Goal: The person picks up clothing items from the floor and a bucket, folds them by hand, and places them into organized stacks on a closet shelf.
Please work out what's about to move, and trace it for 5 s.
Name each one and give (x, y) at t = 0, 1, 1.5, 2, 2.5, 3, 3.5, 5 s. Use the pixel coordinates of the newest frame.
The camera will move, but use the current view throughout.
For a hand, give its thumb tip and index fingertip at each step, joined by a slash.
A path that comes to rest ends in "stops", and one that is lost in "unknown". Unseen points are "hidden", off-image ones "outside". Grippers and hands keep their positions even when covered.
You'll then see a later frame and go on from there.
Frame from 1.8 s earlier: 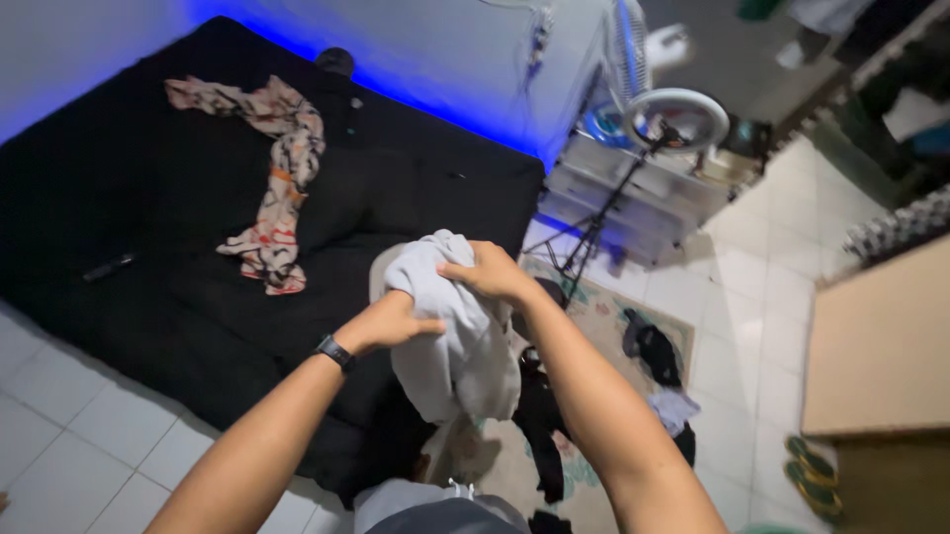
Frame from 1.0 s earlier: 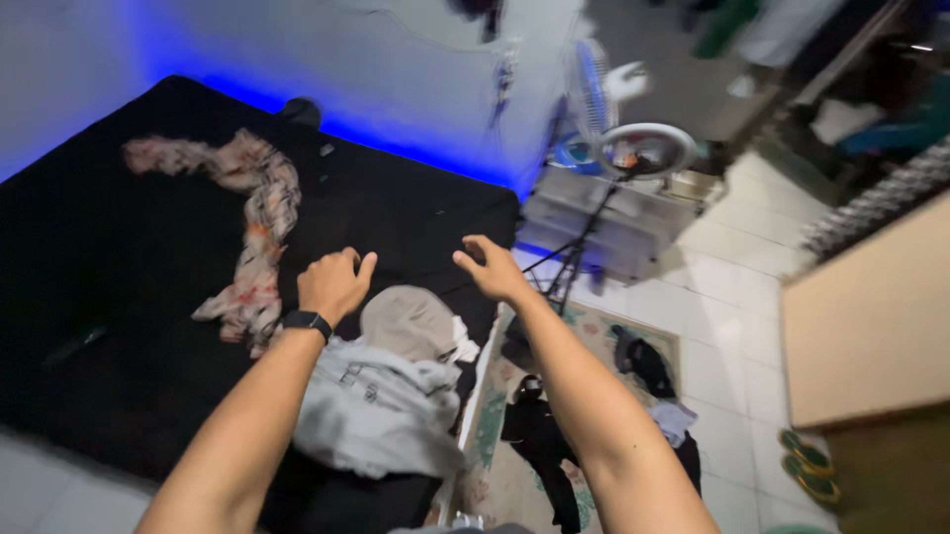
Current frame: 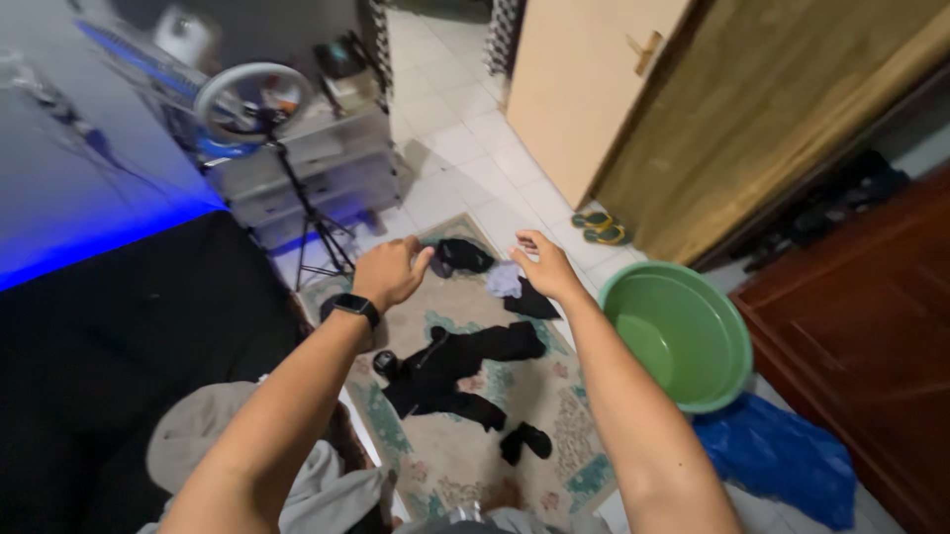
black zip jacket: (453, 371) (453, 371) (453, 371) (463, 373) (482, 370) (492, 322) (541, 216) (549, 263)
left hand: (431, 250)/(416, 252) (480, 296)/(472, 284) (458, 348)/(450, 337) (461, 341)/(458, 336) (519, 302)/(531, 289) (538, 194)/(557, 192) (401, 84)/(407, 65) (633, 86)/(613, 106)
right hand: (512, 251)/(519, 235) (506, 282)/(510, 273) (485, 332)/(488, 327) (477, 352)/(483, 349) (503, 341)/(498, 340) (555, 261)/(552, 256) (753, 111)/(740, 121) (687, 168)/(696, 138)

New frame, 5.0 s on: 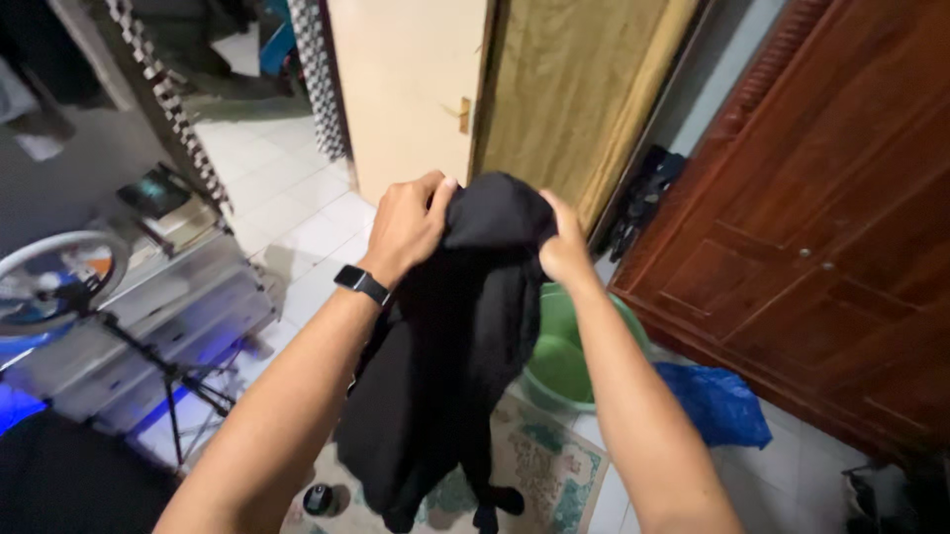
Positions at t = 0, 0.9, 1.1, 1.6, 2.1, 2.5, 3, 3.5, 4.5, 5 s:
black zip jacket: (445, 341) (479, 345) (470, 366) (444, 411) (369, 475) (323, 530) outside outside stops
left hand: (452, 179)/(443, 197) (453, 299)/(452, 291) (458, 313)/(457, 304) (466, 353)/(448, 330) (362, 499)/(324, 471) outside outside outside (473, 469)/(465, 446) (497, 397)/(494, 377)
right hand: (527, 222)/(523, 197) (499, 266)/(497, 254) (495, 276)/(496, 264) (481, 309)/(466, 301) (403, 491)/(371, 440) (362, 477)/(345, 475) outside outside (565, 428)/(563, 403) (600, 402)/(603, 385)

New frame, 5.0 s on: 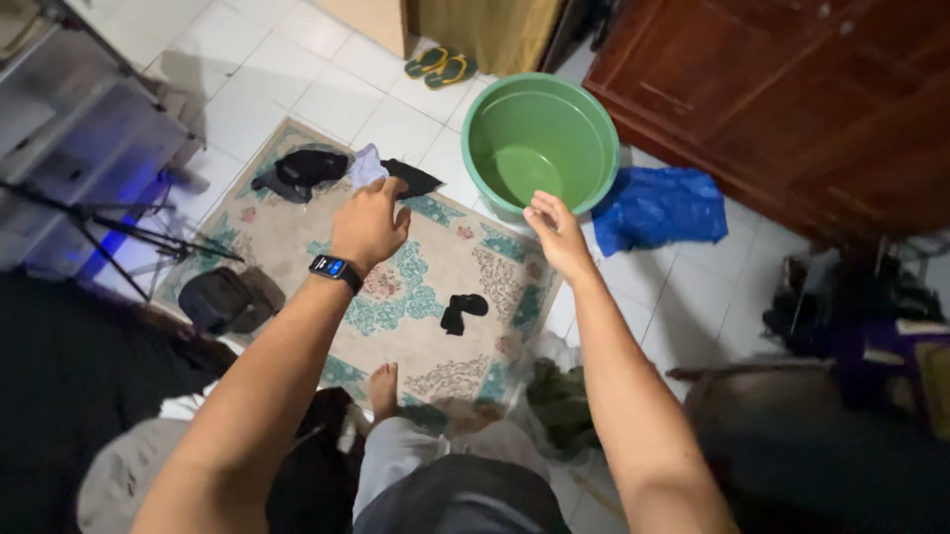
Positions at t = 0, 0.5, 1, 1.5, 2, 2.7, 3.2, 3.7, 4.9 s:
black shorts with white drawstring: (413, 178) (413, 178) (413, 178) (413, 178) (413, 178) (413, 178) (413, 178) (385, 167) (389, 149)
left hand: (405, 212)/(401, 189) (408, 162)/(414, 142) (408, 136)/(413, 118) (340, 136)/(338, 115) (309, 101)/(306, 84) (399, 172)/(397, 165) (392, 206)/(386, 203) (374, 163)/(379, 163) (358, 125)/(361, 124)
right hand: (529, 209)/(536, 190) (530, 216)/(545, 200) (558, 242)/(574, 228) (510, 193)/(522, 176) (431, 130)/(439, 117) (417, 156)/(421, 151) (406, 181)/(416, 160) (388, 176)/(388, 179) (418, 120)/(417, 122)

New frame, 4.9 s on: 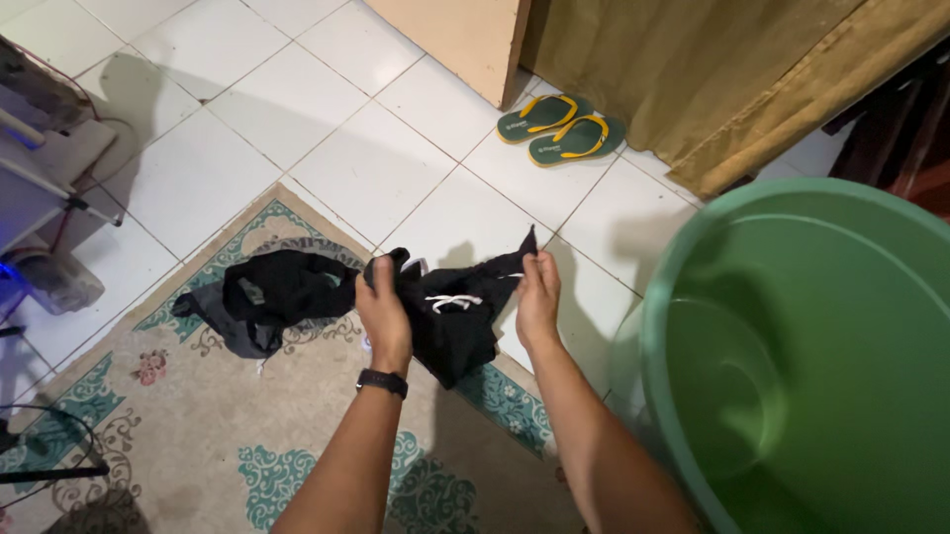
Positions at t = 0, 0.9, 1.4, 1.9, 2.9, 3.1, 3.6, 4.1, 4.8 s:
left hand: (384, 267)/(394, 262) (456, 288)/(429, 264) (428, 278)/(426, 269) (457, 302)/(465, 275) (447, 254)/(441, 251) (451, 257)/(442, 253) (440, 252)/(435, 246) (399, 249)/(393, 247) (420, 266)/(423, 250)
right hand: (527, 258)/(523, 262) (515, 257)/(508, 255) (493, 295)/(500, 257) (520, 283)/(529, 276) (486, 311)/(487, 296) (489, 302)/(495, 297) (516, 297)/(513, 280) (511, 306)/(521, 320) (551, 247)/(566, 255)

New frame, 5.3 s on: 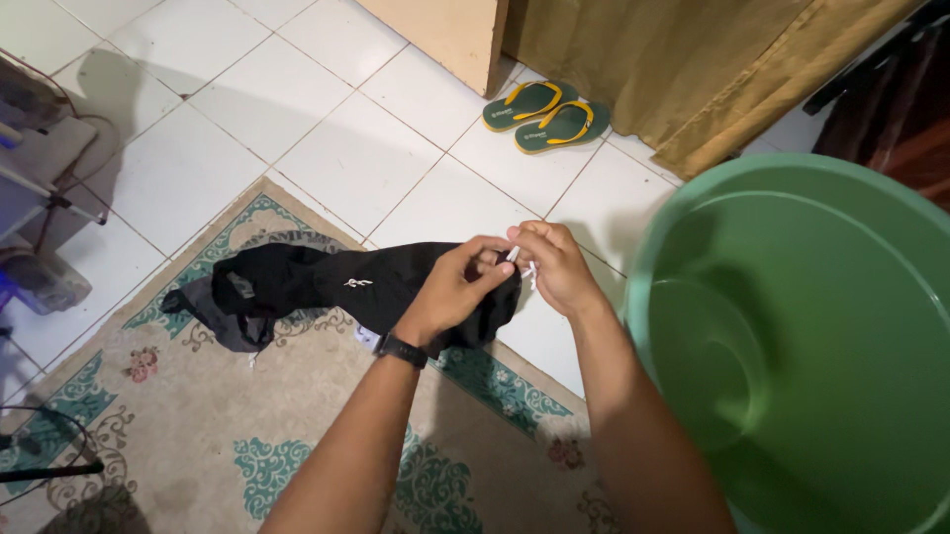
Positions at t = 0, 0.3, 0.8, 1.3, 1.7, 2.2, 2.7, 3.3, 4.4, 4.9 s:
black shorts with white drawstring: (433, 292) (438, 290) (429, 287) (429, 286) (428, 285) (426, 291) (426, 291) (434, 265) (460, 263) (472, 235)
left hand: (506, 268)/(509, 247) (509, 282)/(517, 256) (496, 271)/(494, 255) (446, 240)/(455, 217) (447, 239)/(450, 218) (448, 265)/(457, 237) (489, 309)/(471, 222) (412, 239)/(425, 211) (418, 233)/(436, 202) (438, 236)/(425, 195)
right hand: (515, 231)/(529, 251) (525, 222)/(533, 240) (512, 218)/(531, 240) (513, 226)/(532, 248) (500, 250)/(525, 270) (503, 236)/(530, 262) (523, 210)/(523, 240) (512, 268)/(541, 235) (484, 285)/(513, 245) (524, 222)/(509, 217)

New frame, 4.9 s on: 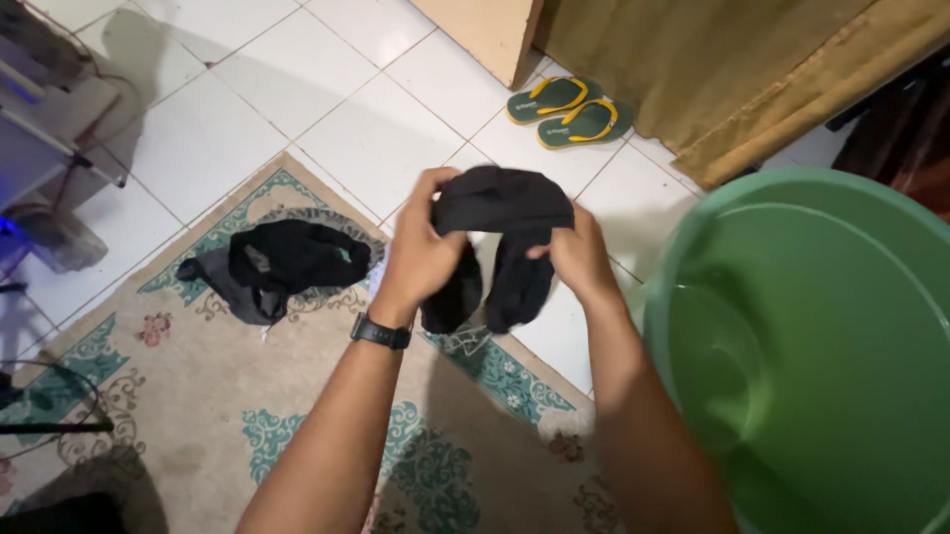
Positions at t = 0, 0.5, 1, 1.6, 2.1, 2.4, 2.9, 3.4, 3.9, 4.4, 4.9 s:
black shorts with white drawstring: (499, 223) (503, 175) hidden hidden hidden hidden hidden hidden hidden hidden hidden
left hand: (471, 221)/(461, 179) (462, 238)/(457, 205) unknown
right hand: (552, 213)/(536, 207) (617, 43)/(561, 23) unknown

